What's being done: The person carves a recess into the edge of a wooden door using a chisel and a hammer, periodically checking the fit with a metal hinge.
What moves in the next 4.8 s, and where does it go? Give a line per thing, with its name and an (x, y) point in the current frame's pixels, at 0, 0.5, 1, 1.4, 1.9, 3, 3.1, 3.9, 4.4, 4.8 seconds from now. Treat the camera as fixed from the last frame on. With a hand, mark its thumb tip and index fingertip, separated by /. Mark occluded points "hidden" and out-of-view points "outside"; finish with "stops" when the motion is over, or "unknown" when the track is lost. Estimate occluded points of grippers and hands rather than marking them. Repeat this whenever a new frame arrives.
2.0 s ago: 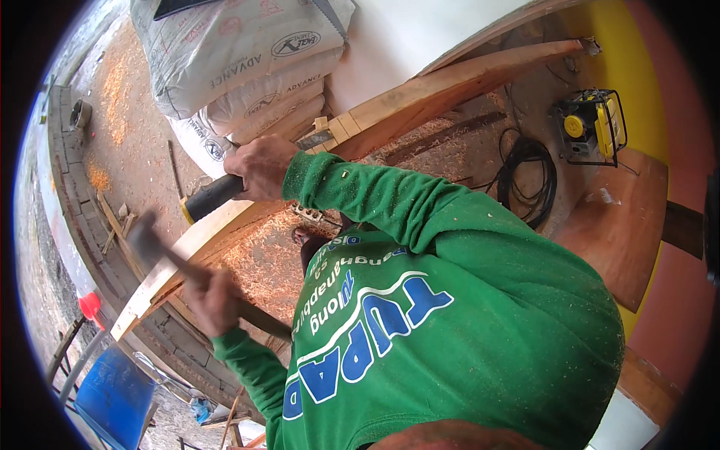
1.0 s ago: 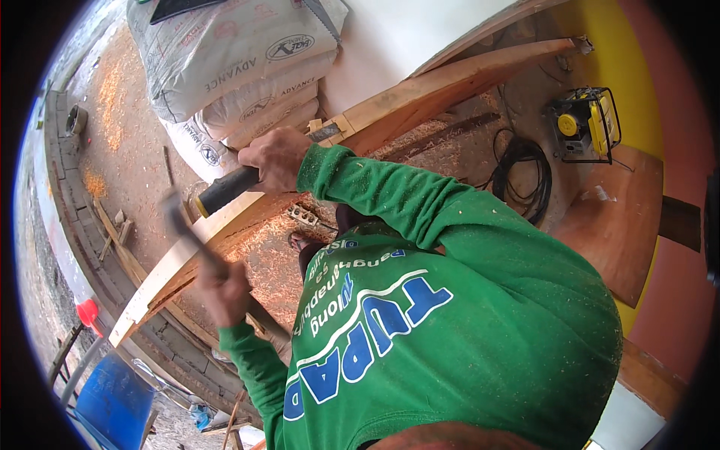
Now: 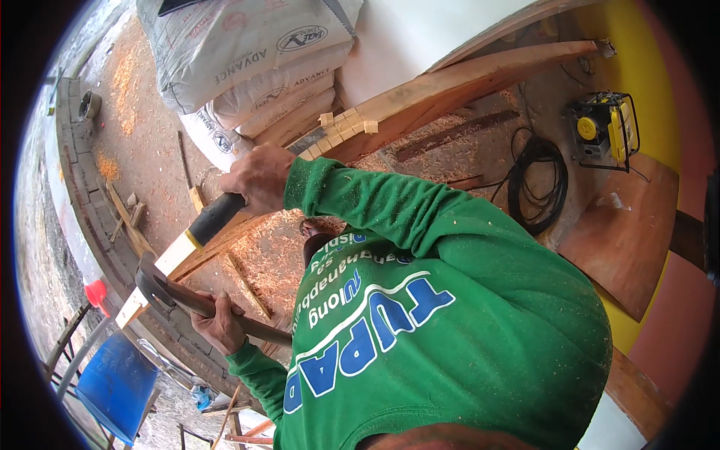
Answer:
claw hammer: (191, 299) (170, 282) (190, 257) (165, 281) (197, 238) (187, 283) (188, 285) (151, 328) (215, 261) (197, 257)
chisel with black and yellow handle: (241, 196) (225, 178) (237, 174) (237, 171) (248, 152) (240, 194) (241, 195) (243, 181) (254, 181) (263, 164)
left hand: (221, 291)/(212, 293) (202, 271)/(194, 272) (219, 259)/(208, 259) (205, 262)/(197, 265) (226, 250)/(215, 251) (221, 274)/(208, 271) (220, 279)/(207, 276) (194, 304)/(181, 302) (238, 267)/(230, 267) (226, 265)/(216, 265)
right hand: (245, 199)/(240, 187) (223, 181)/(224, 168) (237, 175)/(239, 166) (241, 167)/(240, 159) (248, 157)/(247, 145) (240, 194)/(235, 181) (241, 196)/(236, 182) (236, 182)/(237, 171) (252, 178)/(247, 168) (256, 165)/(255, 155)

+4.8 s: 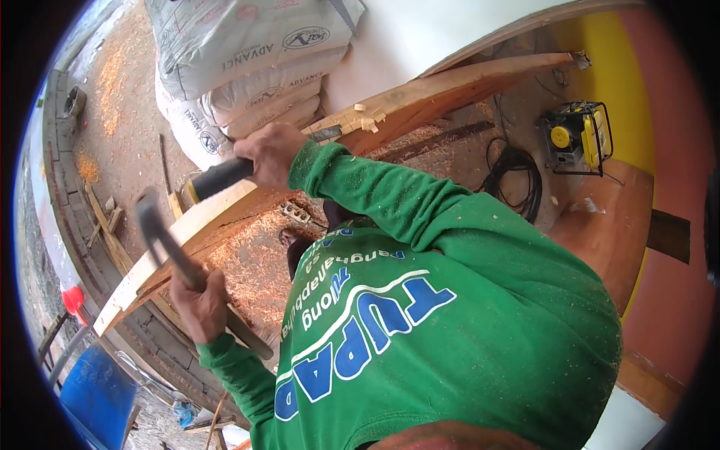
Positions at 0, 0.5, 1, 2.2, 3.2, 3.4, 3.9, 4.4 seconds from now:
claw hammer: (182, 261) (158, 295) (202, 266) (168, 287) (222, 249) (181, 272) (167, 289) (202, 245)
chisel with black and yellow handle: (252, 165) (244, 191) (254, 187) (264, 172) (271, 161) (271, 162) (248, 160) (250, 163)
left hand: (213, 270)/(202, 270) (195, 288)/(180, 283) (222, 283)/(210, 280) (206, 285)/(191, 283) (240, 259)/(228, 256) (219, 270)/(206, 267) (204, 282)/(192, 280) (223, 259)/(213, 259)
right hand: (245, 167)/(244, 156) (243, 186)/(241, 178) (245, 188)/(244, 178) (263, 170)/(260, 161) (261, 161)/(262, 151) (263, 165)/(261, 155) (239, 162)/(238, 153) (243, 163)/(241, 153)

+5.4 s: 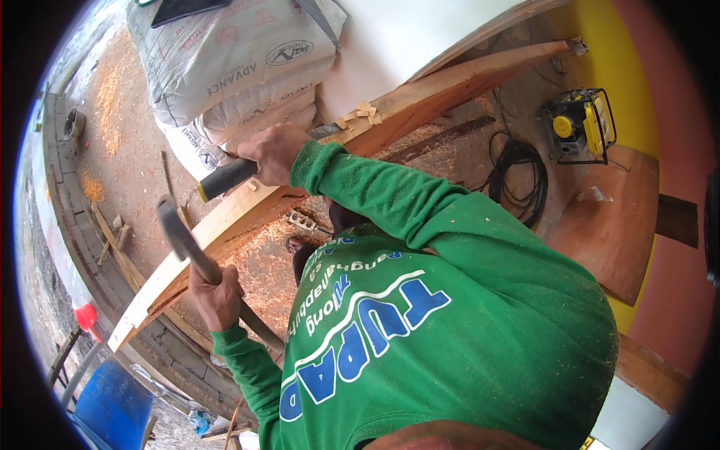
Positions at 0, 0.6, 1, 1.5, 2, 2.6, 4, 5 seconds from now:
claw hammer: (199, 260) (186, 281) (170, 289) (191, 260) (167, 293) (194, 253) (195, 299) (224, 262)
chisel with black and yellow handle: (259, 164) (242, 189) (240, 184) (246, 169) (237, 178) (240, 171) (253, 195) (271, 175)
left hand: (231, 265)/(220, 262) (218, 282)/(206, 281) (206, 285)/(194, 286) (218, 269)/(206, 267) (202, 289)/(188, 288) (224, 265)/(212, 263) (230, 304)/(215, 300) (246, 267)/(238, 270)
right hand: (255, 166)/(249, 159) (241, 191)/(238, 182) (238, 179)/(236, 170) (242, 168)/(241, 157) (238, 176)/(233, 168) (240, 171)/(236, 162) (253, 196)/(245, 184) (264, 180)/(267, 171)

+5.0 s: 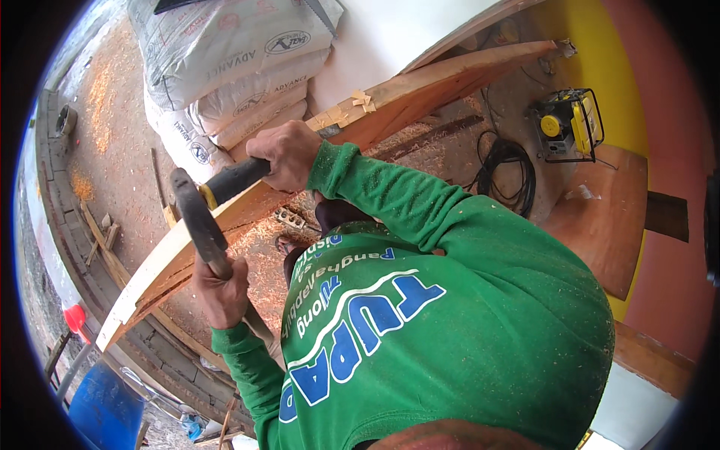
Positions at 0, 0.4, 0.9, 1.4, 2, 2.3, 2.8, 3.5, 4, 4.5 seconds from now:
claw hammer: (215, 253) (186, 268) (203, 251) (176, 276) (184, 245) (146, 225) (174, 194) (214, 204) (212, 236) (213, 222)
chisel with black and yellow handle: (267, 164) (265, 168) (270, 167) (252, 173) (271, 148) (405, 67) (347, 118) (392, 135) (376, 172) (379, 148)
left hand: (238, 258)/(230, 262) (231, 258)/(223, 258) (223, 259)/(215, 252) (215, 269)/(204, 268) (217, 254)/(205, 252) (175, 236)/(159, 233) (194, 210)/(178, 208) (225, 230)/(205, 221) (228, 262)/(209, 254) (231, 251)/(210, 241)
right hand: (259, 169)/(262, 160) (258, 168)/(259, 159) (265, 168)/(263, 158) (248, 173)/(246, 164) (257, 151)/(262, 138) (377, 66)/(378, 57) (340, 116)/(348, 93) (374, 138)/(401, 107) (363, 174)/(381, 144) (367, 146)/(391, 128)

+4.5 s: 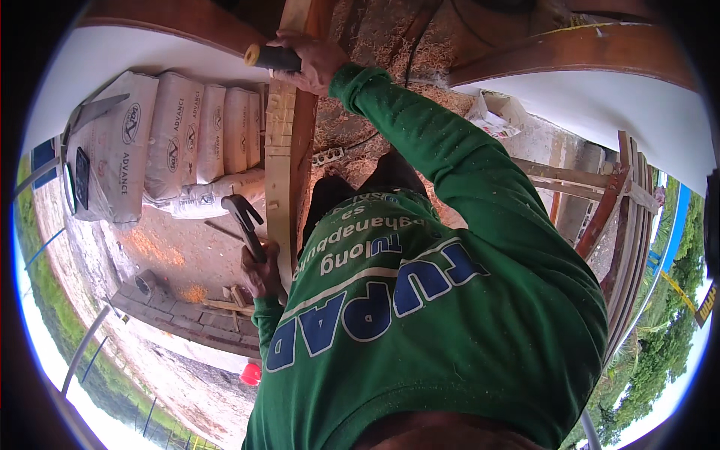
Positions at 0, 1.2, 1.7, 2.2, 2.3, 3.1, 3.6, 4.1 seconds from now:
claw hammer: (249, 231) (242, 202) (234, 191) (225, 191) (225, 186) (212, 190) (205, 190) (216, 196)
chisel with black and yellow handle: (286, 60) (279, 35) hidden hidden hidden hidden hidden hidden
left hand: (277, 236)/(262, 243) (261, 215)/(245, 218) (252, 207)/(237, 214) (241, 203)/(228, 209) (240, 201)/(227, 206) (229, 204)/(217, 211) (220, 206)/(211, 214) (238, 208)/(226, 218)
right hand: (277, 70)/(272, 40) (263, 34)/(275, 3) (253, 23)/(269, 1) (244, 26)/(260, 6) (243, 27)/(260, 8) (227, 22)/(247, 3) (220, 22)/outside (233, 31)/(242, 10)

